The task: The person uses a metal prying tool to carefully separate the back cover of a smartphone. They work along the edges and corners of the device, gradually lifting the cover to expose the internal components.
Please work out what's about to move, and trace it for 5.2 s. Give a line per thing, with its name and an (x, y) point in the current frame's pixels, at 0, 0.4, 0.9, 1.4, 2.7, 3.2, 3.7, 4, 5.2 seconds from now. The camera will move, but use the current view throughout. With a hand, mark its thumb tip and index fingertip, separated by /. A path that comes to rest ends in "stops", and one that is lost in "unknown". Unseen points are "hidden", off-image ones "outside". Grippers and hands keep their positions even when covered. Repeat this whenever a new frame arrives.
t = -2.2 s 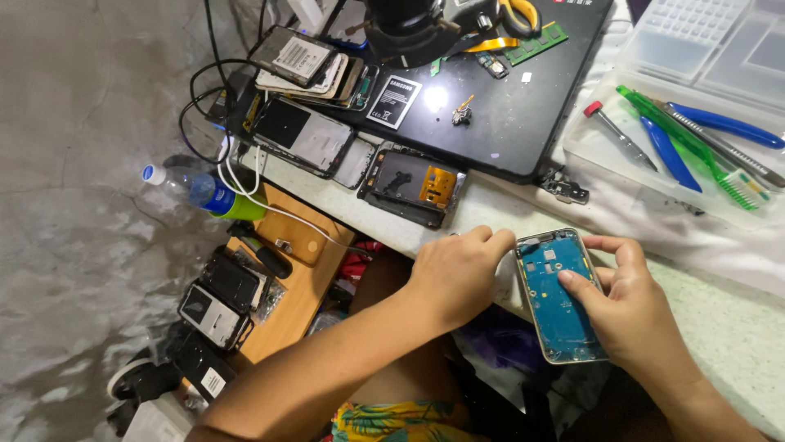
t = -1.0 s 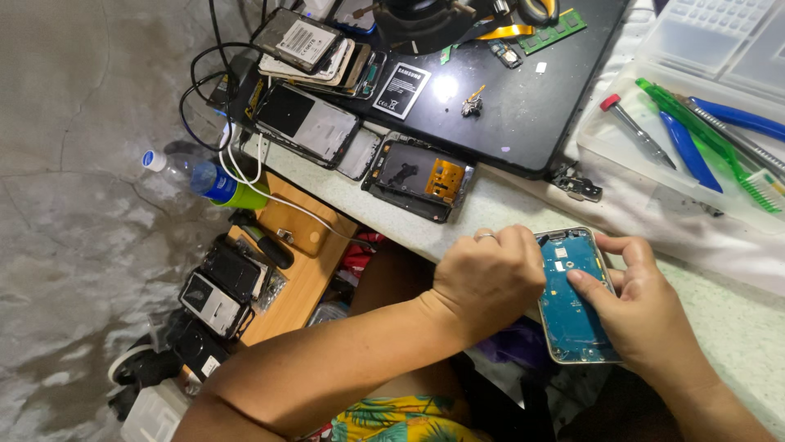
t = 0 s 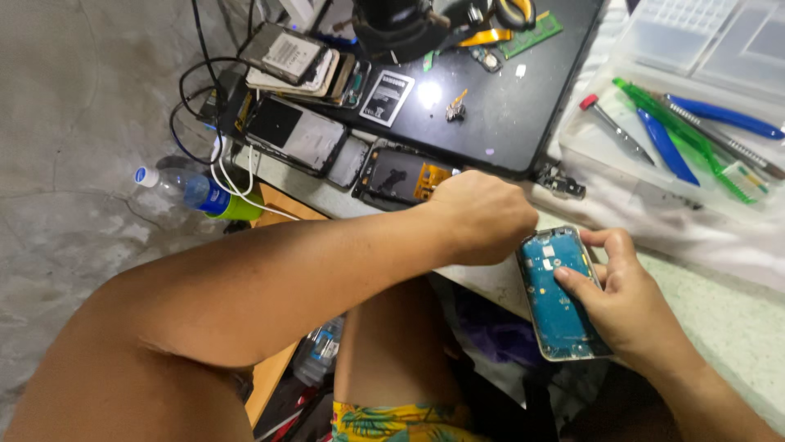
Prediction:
thin metal prying tool: hidden hidden (519, 233) (526, 247) (557, 252) (564, 247) (543, 241) (549, 252) hidden
left hand: (513, 234)/(500, 237) (519, 237)/(506, 242) (490, 243)/(490, 241) (485, 273)/(501, 253) (544, 291)/(529, 279) (548, 281)/(535, 276) (519, 259)/(515, 252) (520, 249)/(515, 244) (556, 264)/(537, 252)
right hand: (561, 271)/(574, 243) (561, 271)/(574, 241) (563, 269)/(576, 241) (567, 274)/(587, 238) (559, 278)/(584, 235) (554, 267)/(582, 259) (562, 261)/(562, 245) (563, 262)/(562, 249) (554, 269)/(577, 251)

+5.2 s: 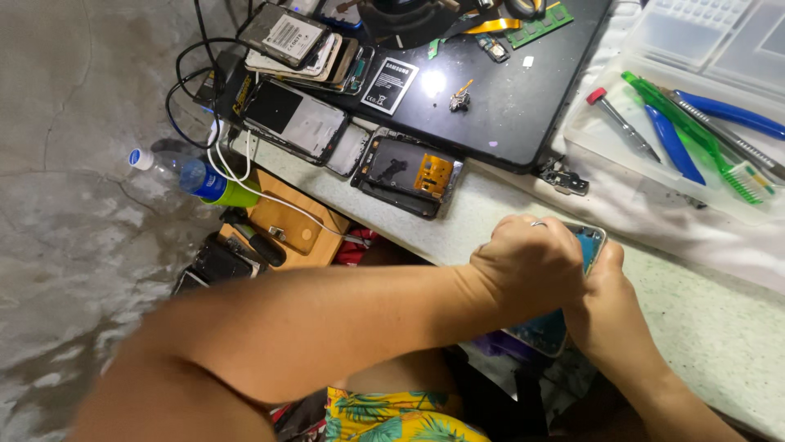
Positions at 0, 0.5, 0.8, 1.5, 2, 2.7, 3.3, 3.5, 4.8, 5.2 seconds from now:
opened smartphone with blue circuit board: (554, 290) (562, 285) (556, 286) (559, 278) (557, 280) (557, 284) (557, 283) (564, 287) (611, 290) (608, 291)
thin metal prying tool: hidden hidden hidden (569, 232) (566, 239) (560, 233) (555, 229) (543, 209) (558, 236) (560, 236)
left hand: (558, 263)/(540, 250) (552, 256)/(541, 252) (550, 250)/(534, 243) (550, 250)/(539, 250) (539, 244)/(527, 243) (559, 252)/(547, 248) (528, 245)/(533, 242) (515, 225)/(526, 217) (534, 256)/(541, 245) (542, 251)/(542, 245)
right hand: (556, 267)/(580, 250) (557, 263)/(592, 265) (554, 261)/(586, 256) (556, 256)/(584, 251) (558, 256)/(580, 246) (555, 267)/(591, 251) (556, 259)/(579, 248) (568, 265)/(575, 247) (622, 253)/(623, 237) (616, 255)/(618, 238)

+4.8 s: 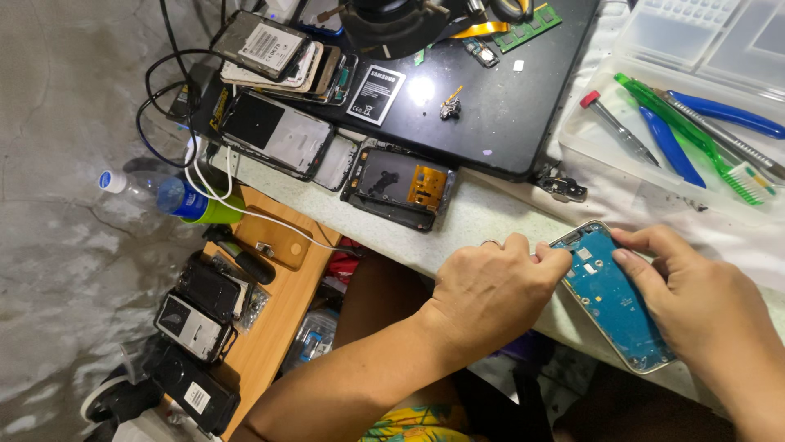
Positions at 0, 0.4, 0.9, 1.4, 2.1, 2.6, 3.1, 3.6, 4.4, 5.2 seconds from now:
opened smartphone with blue circuit board: (612, 296) (609, 298) (604, 297) (603, 301) (591, 301) (592, 303) (591, 301) (592, 293) stops
thin metal prying tool: (558, 248) (560, 248) (561, 248) (570, 245) (552, 254) (565, 249) (555, 250) (533, 263) (525, 272) (535, 267)
left hand: (535, 269)/(541, 258) (543, 264)/(542, 258) (544, 262)/(542, 255) (554, 262)/(554, 247) (534, 270)/(530, 267) (548, 255)/(540, 260) (539, 267)/(534, 268) (501, 286)/(509, 280) (492, 289)/(494, 289) (508, 279)/(506, 279)
right hand: (621, 259)/(620, 240) (616, 261)/(615, 242) (619, 258)/(619, 237) (610, 257)/(609, 243) (608, 262)/(608, 246) (605, 266)/(607, 254) (607, 268)/(609, 255) (609, 260)/(609, 240) (610, 258)/(608, 236) (614, 265)/(605, 230)

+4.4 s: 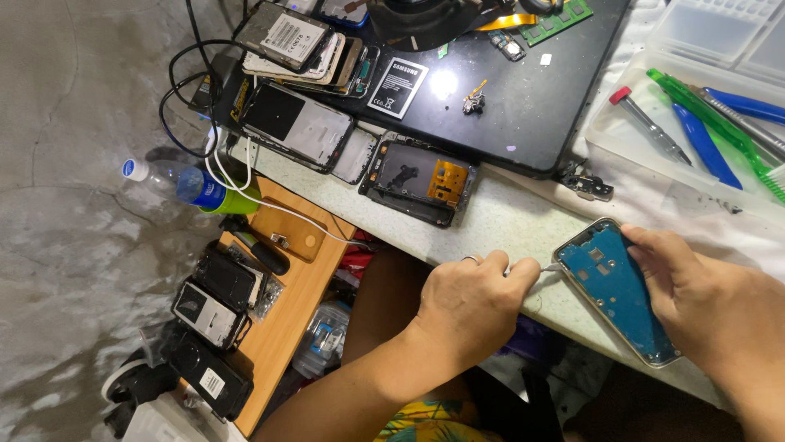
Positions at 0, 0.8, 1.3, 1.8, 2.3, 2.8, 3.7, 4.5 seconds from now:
left hand: (512, 285)/(514, 286) (530, 276)/(527, 275) (517, 277)/(524, 272) (518, 279)/(516, 280) (517, 280)/(515, 285) (525, 277)/(516, 284) (546, 285)/(534, 287) (522, 287)/(522, 287)

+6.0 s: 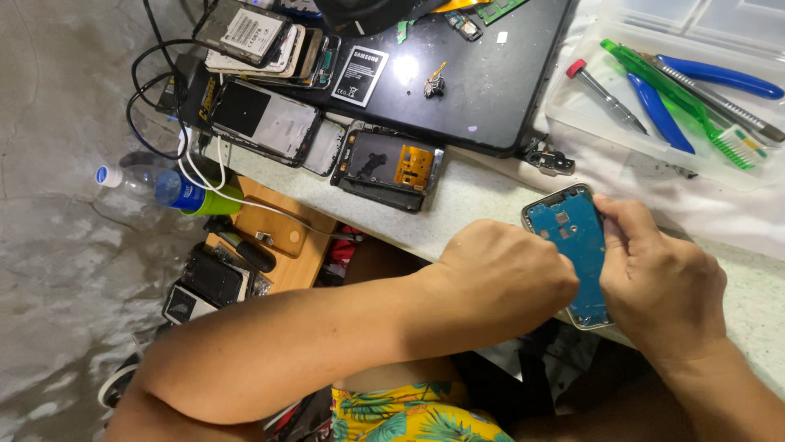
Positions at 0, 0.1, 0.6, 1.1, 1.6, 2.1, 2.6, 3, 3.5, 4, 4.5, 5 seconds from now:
opened smartphone with blue circuit board: (575, 255) (574, 257) (576, 258) (571, 249) (569, 250) (570, 249) (571, 250) (582, 248) (585, 243) (586, 244) (588, 235) (583, 233)
left hand: (536, 288)/(524, 291) (544, 293)/(531, 297) (537, 303)/(519, 306) (498, 284)/(503, 282) (500, 284)/(504, 281) (524, 298)/(513, 299) (551, 311)/(540, 307) (537, 310)/(517, 310) (530, 292)/(530, 290) (511, 301)/(522, 293) (503, 273)/(513, 272) (524, 278)/(523, 272)
right hand: (609, 225)/(603, 202) (609, 229)/(601, 204) (616, 221)/(613, 208) (622, 224)/(617, 208) (614, 221)/(610, 203) (609, 214)/(606, 197) (606, 219)/(607, 199) (622, 218)/(626, 200) (629, 211)/(633, 194) (630, 212)/(628, 200) (633, 199)/(631, 183) (627, 205)/(630, 187)

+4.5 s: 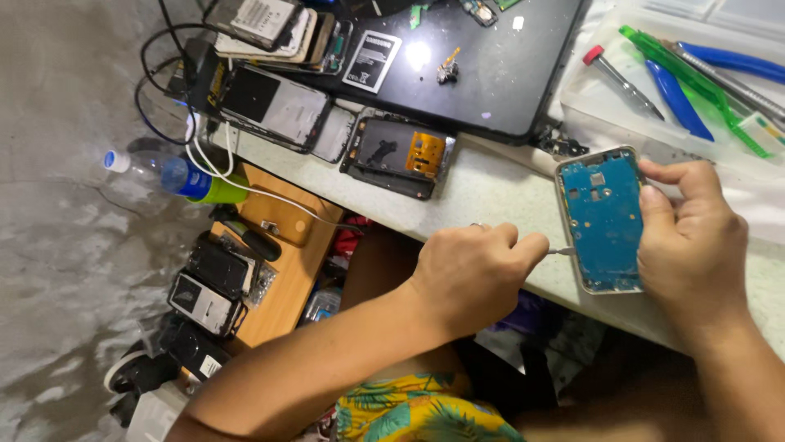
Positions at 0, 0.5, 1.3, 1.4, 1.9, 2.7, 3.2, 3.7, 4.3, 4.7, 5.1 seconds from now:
thin metal prying tool: (557, 252) (562, 255) (558, 253) (556, 252) (561, 260) (558, 249) (562, 250) (559, 255) (566, 254) (561, 261) (557, 268)
left hand: (512, 261)/(522, 260) (534, 266)/(533, 259) (525, 261)/(536, 256) (523, 260)/(534, 257) (529, 265)/(537, 267) (524, 267)/(525, 264) (530, 271)/(531, 269) (532, 271)/(529, 274) (535, 281)/(533, 272) (557, 284)/(554, 270) (539, 288)/(524, 284)
right hand: (647, 186)/(645, 171) (641, 193)/(644, 174) (647, 186)/(650, 169) (649, 185)/(647, 170) (646, 185)/(640, 168) (737, 151)/(732, 168) (699, 179)/(717, 153) (702, 218)/(699, 184) (713, 235)/(712, 210) (573, 249)/(648, 169) (570, 247)/(638, 174)

